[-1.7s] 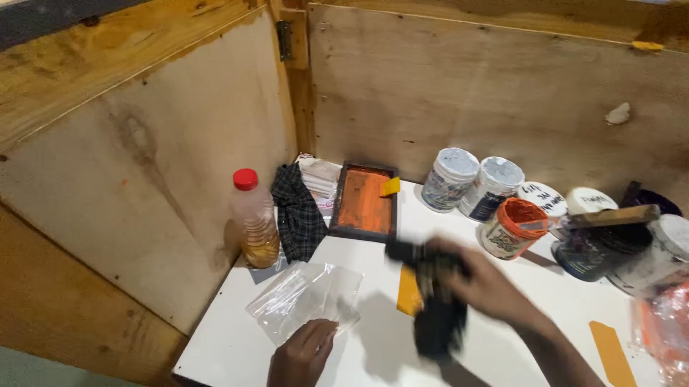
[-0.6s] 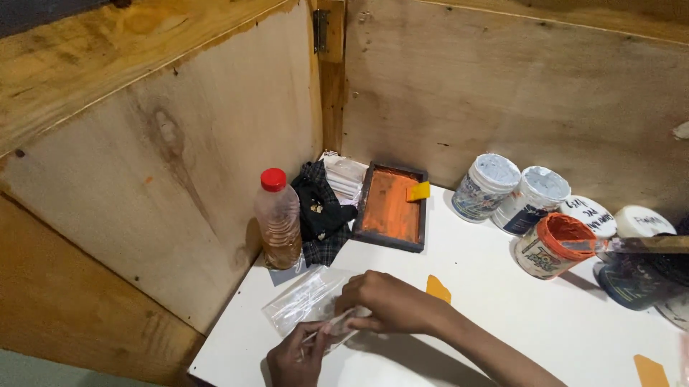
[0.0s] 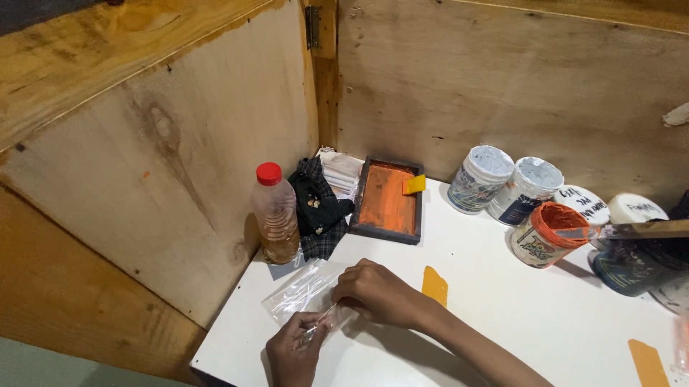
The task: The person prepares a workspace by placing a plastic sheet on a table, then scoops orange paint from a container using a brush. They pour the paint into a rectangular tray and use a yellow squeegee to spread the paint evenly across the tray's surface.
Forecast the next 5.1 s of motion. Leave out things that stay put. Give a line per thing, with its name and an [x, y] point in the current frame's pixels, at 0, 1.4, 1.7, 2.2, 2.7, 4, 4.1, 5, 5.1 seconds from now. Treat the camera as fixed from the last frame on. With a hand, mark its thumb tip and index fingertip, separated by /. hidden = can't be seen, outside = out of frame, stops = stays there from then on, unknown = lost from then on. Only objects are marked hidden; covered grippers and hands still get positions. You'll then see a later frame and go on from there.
clear plastic sheet: [304, 296] [295, 293] [290, 295] [301, 297] [336, 307] [420, 283] [433, 284] [615, 300] [592, 303]
left hand: [329, 324]/[323, 321] [327, 324]/[328, 313] [334, 321]/[303, 292] [321, 299]/[318, 290] [314, 297]/[311, 286] [280, 282]/[278, 276] [282, 279]/[281, 270] [496, 312]/[493, 312] [484, 298]/[480, 298]
right hand: [338, 304]/[335, 307] [335, 303]/[335, 304] [324, 309]/[329, 309] [337, 295]/[339, 292] [365, 273]/[366, 272] [560, 237]/[568, 234] [592, 236]/[597, 238] outside outside

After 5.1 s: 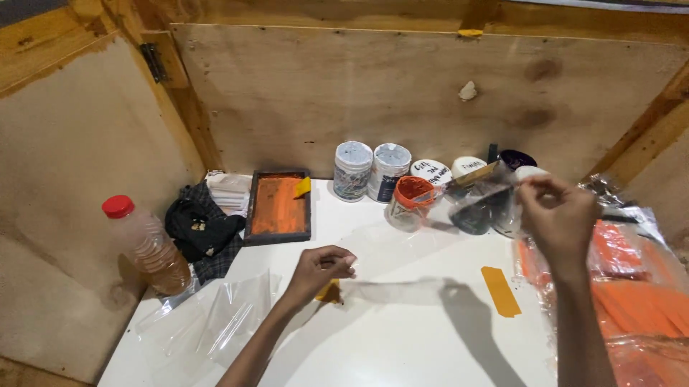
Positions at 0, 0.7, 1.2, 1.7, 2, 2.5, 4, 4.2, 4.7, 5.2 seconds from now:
clear plastic sheet: [431, 239] [415, 289] [401, 286] [403, 288] [404, 288] [411, 281] [406, 287] [405, 289] [407, 293] [410, 295]
left hand: [353, 259]/[354, 260] [350, 280]/[345, 253] [370, 303]/[372, 274] [372, 302]/[367, 268] [360, 296]/[351, 264] [359, 294]/[351, 262] [353, 293]/[347, 262] [351, 295]/[347, 264] [351, 296]/[350, 271] [353, 302]/[351, 274]
right hand: [526, 186]/[518, 182] [484, 285]/[491, 282] [424, 298]/[435, 266] [440, 289]/[457, 263] [459, 280]/[463, 270] [472, 271]/[478, 261] [473, 287]/[468, 275] [476, 286]/[468, 273] stops

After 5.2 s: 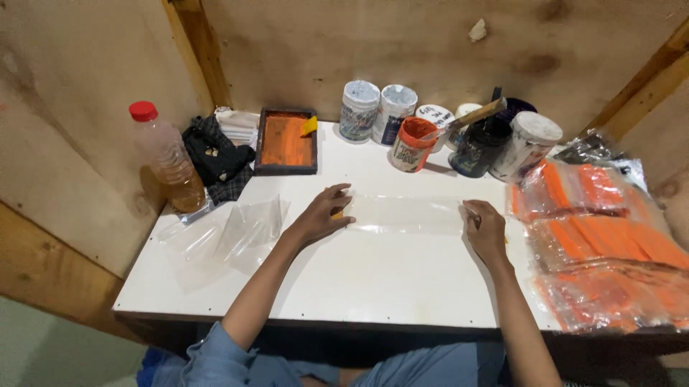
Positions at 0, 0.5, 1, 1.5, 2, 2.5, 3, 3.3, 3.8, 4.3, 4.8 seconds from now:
black floral cloth: [216, 154] [216, 154] [216, 154] [216, 154] [216, 154] [209, 147] [254, 37] [398, 127] [391, 166] [391, 165] [418, 196]
clear plastic sheet: [407, 215] [406, 207] [417, 202] [405, 203] stops
left hand: [355, 223]/[353, 201] [353, 212]/[348, 192] [384, 217]/[384, 196] [368, 219]/[361, 189] [266, 154]/[279, 126] [216, 152]/[210, 153] [246, 69]/[239, 52] [381, 127]/[389, 117] [387, 171]/[395, 158] [375, 152]/[373, 148] [380, 148]/[372, 153]
right hand: [471, 217]/[464, 203] [471, 219]/[469, 206] [382, 205]/[388, 185] [446, 202]/[458, 184] [453, 197]/[456, 196] [451, 194]/[456, 194] [449, 191]/[457, 195] [452, 188]/[451, 189] [397, 184]/[405, 153] [416, 177]/[406, 168] [464, 170]/[456, 165]

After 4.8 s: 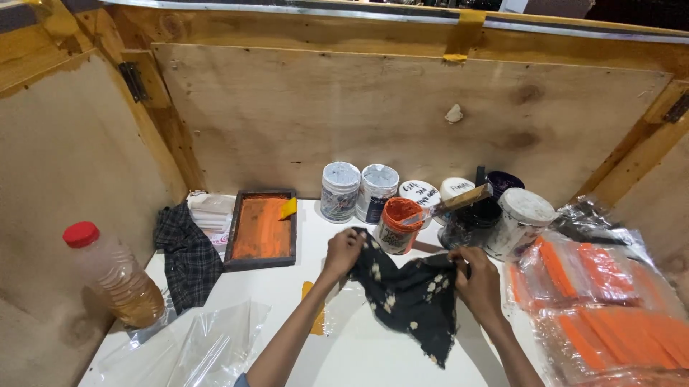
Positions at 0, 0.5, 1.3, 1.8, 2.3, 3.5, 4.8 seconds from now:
black floral cloth: [411, 293] [403, 271] [402, 273] [398, 282] [396, 281] [397, 283] [404, 286]
orange paint jar: [399, 225] [402, 224] [386, 229] [396, 242] [391, 245] [389, 245] [400, 252]
wooden-handled paint spatula: [451, 204] [451, 204] [433, 231] [434, 278] [437, 271] [427, 266] [442, 264]
left hand: [366, 233]/[359, 237] [383, 252]/[376, 217] [389, 266]/[378, 214] [394, 269]/[392, 217] [392, 268]/[391, 217] [391, 268]/[387, 217] [390, 265]/[398, 222]
right hand: [460, 263]/[450, 258] [421, 252]/[429, 235] [415, 256]/[404, 238] [433, 288]/[437, 298] [450, 293]/[450, 272] [474, 281]/[432, 265] [478, 284]/[455, 274]

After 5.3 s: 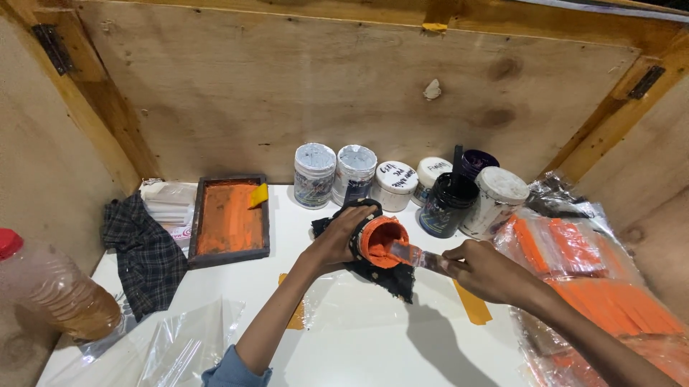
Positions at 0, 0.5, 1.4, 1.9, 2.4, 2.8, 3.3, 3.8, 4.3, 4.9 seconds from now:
orange paint jar: [381, 241] [375, 235] [371, 233] [372, 234] [369, 232] [368, 232] [368, 234] [368, 234] [372, 233] [380, 238]
wooden-handled paint spatula: [433, 261] [429, 262] [410, 273] [419, 257] [410, 247] [422, 244] [407, 238] [407, 252] [407, 240] [427, 251]
left hand: [367, 258]/[378, 207] [363, 253]/[367, 203] [366, 251]/[362, 202] [366, 252]/[362, 202] [369, 255]/[358, 202] [369, 252]/[363, 207] [367, 260]/[362, 204] [363, 258]/[363, 203] [369, 256]/[366, 202] [367, 256]/[372, 206]
right hand: [451, 265]/[444, 265] [441, 260]/[450, 277] [419, 297]/[423, 289] [425, 268]/[423, 271] [429, 270]/[417, 244] [438, 263]/[437, 243] [414, 252]/[411, 241] [430, 263]/[422, 258] [434, 261]/[407, 235] [442, 251]/[443, 261]

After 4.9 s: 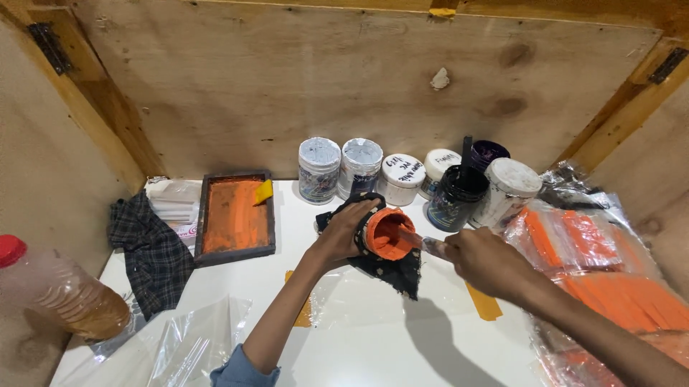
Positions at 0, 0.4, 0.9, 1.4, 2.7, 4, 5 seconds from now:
black floral cloth: [390, 270] [390, 270] [389, 268] [387, 266] [390, 266] [387, 251] [374, 250]
orange paint jar: [388, 233] [386, 231] [383, 228] [382, 226] [380, 225] [388, 203] [386, 204]
wooden-handled paint spatula: [436, 247] [444, 252] [437, 255] [423, 263] [421, 223] [417, 172] [449, 159]
left hand: [374, 251]/[379, 201] [373, 249]/[377, 199] [370, 248]/[373, 196] [376, 246]/[371, 196] [372, 248]/[368, 198] [380, 236]/[370, 195] [341, 234]/[357, 219]
right hand: [451, 247]/[452, 256] [463, 244]/[473, 268] [447, 255]/[464, 266] [423, 282]/[453, 289] [442, 233]/[444, 232] [418, 157]/[422, 148] [487, 132]/[491, 130]

